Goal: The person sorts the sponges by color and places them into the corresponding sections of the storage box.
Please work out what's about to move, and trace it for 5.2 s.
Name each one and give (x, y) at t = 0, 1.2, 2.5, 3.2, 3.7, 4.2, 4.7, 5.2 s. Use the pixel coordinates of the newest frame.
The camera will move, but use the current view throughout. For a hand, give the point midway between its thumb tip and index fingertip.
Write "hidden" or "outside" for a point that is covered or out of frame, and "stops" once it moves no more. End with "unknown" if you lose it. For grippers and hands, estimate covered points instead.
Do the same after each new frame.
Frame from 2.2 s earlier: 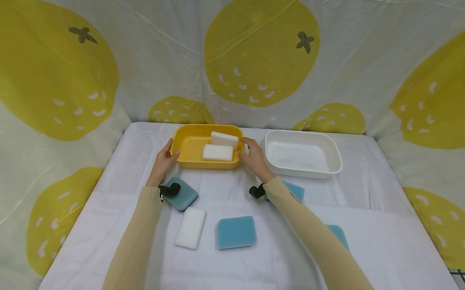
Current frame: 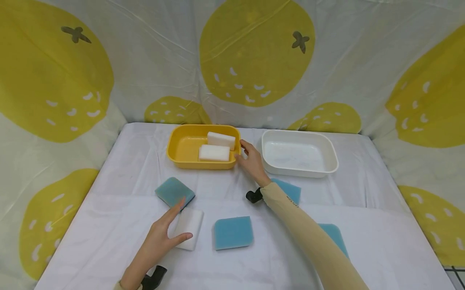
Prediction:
white sponge: (189, 228) (191, 228) (194, 189) (184, 153) (185, 143) (187, 140) (188, 145) (189, 150)
left hand: (192, 217) (196, 234) (198, 193) (188, 156) (189, 146) (191, 142) unknown

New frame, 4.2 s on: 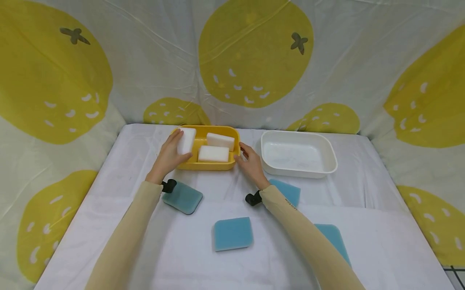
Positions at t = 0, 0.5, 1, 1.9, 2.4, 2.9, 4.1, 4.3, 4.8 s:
white sponge: (187, 141) (187, 146) (188, 151) stops
gray-blue scouring sponge: (184, 197) (184, 197) (184, 197) (184, 197) (184, 197) (184, 197) (187, 194) (188, 194) (205, 185)

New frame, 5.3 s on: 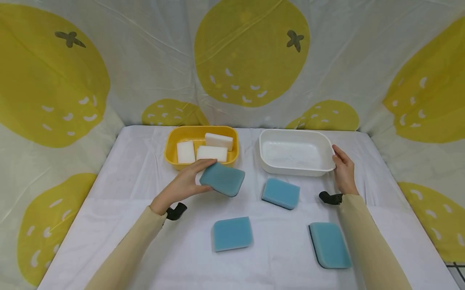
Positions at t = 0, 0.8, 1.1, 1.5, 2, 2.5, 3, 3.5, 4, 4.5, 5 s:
gray-blue scouring sponge: (222, 179) (252, 162) (261, 161) (273, 158) (282, 153) (284, 148) (285, 147) (281, 151) stops
left hand: (219, 175) (248, 158) (258, 156) (270, 154) (278, 149) (281, 145) (282, 143) (282, 144) (283, 144) (276, 152) (280, 168)

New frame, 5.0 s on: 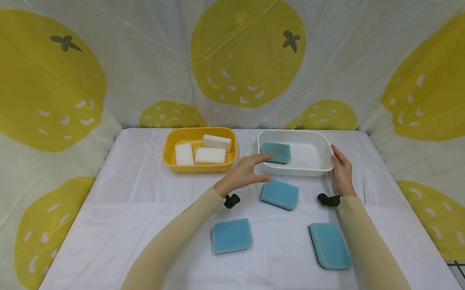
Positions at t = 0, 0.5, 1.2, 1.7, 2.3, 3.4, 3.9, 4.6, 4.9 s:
blue scouring sponge: (280, 195) (280, 195) (280, 195) (280, 194) (280, 195) (289, 160) (294, 154) (304, 154) (307, 154)
left hand: (278, 168) (274, 180) (273, 188) (276, 190) (276, 190) (284, 158) (290, 151) (302, 151) (304, 151)

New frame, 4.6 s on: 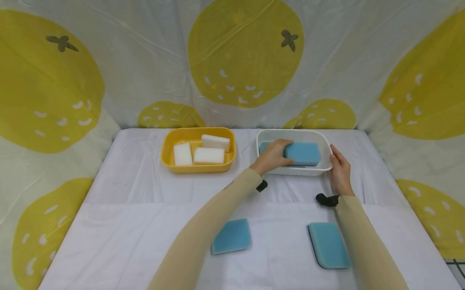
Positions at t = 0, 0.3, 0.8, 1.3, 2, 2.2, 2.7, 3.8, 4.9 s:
left hand: (300, 151) (303, 151) (307, 153) (309, 155) (310, 155) (306, 152) (289, 149) (254, 165) (223, 214)

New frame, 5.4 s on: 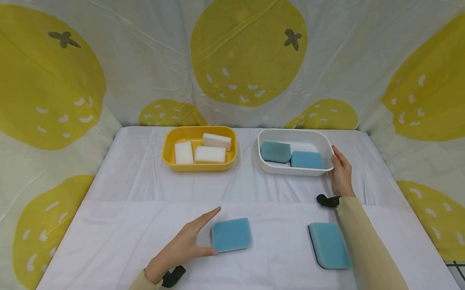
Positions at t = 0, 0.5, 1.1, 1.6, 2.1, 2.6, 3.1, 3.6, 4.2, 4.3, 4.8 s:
blue scouring sponge: (232, 234) (232, 234) (232, 234) (232, 224) (240, 199) (251, 176) (263, 163) (274, 156) (282, 146) (283, 144) (283, 139)
left hand: (223, 232) (227, 238) (226, 237) (226, 227) (233, 201) (243, 178) (257, 165) (269, 156) (278, 144) (279, 143) (281, 138)

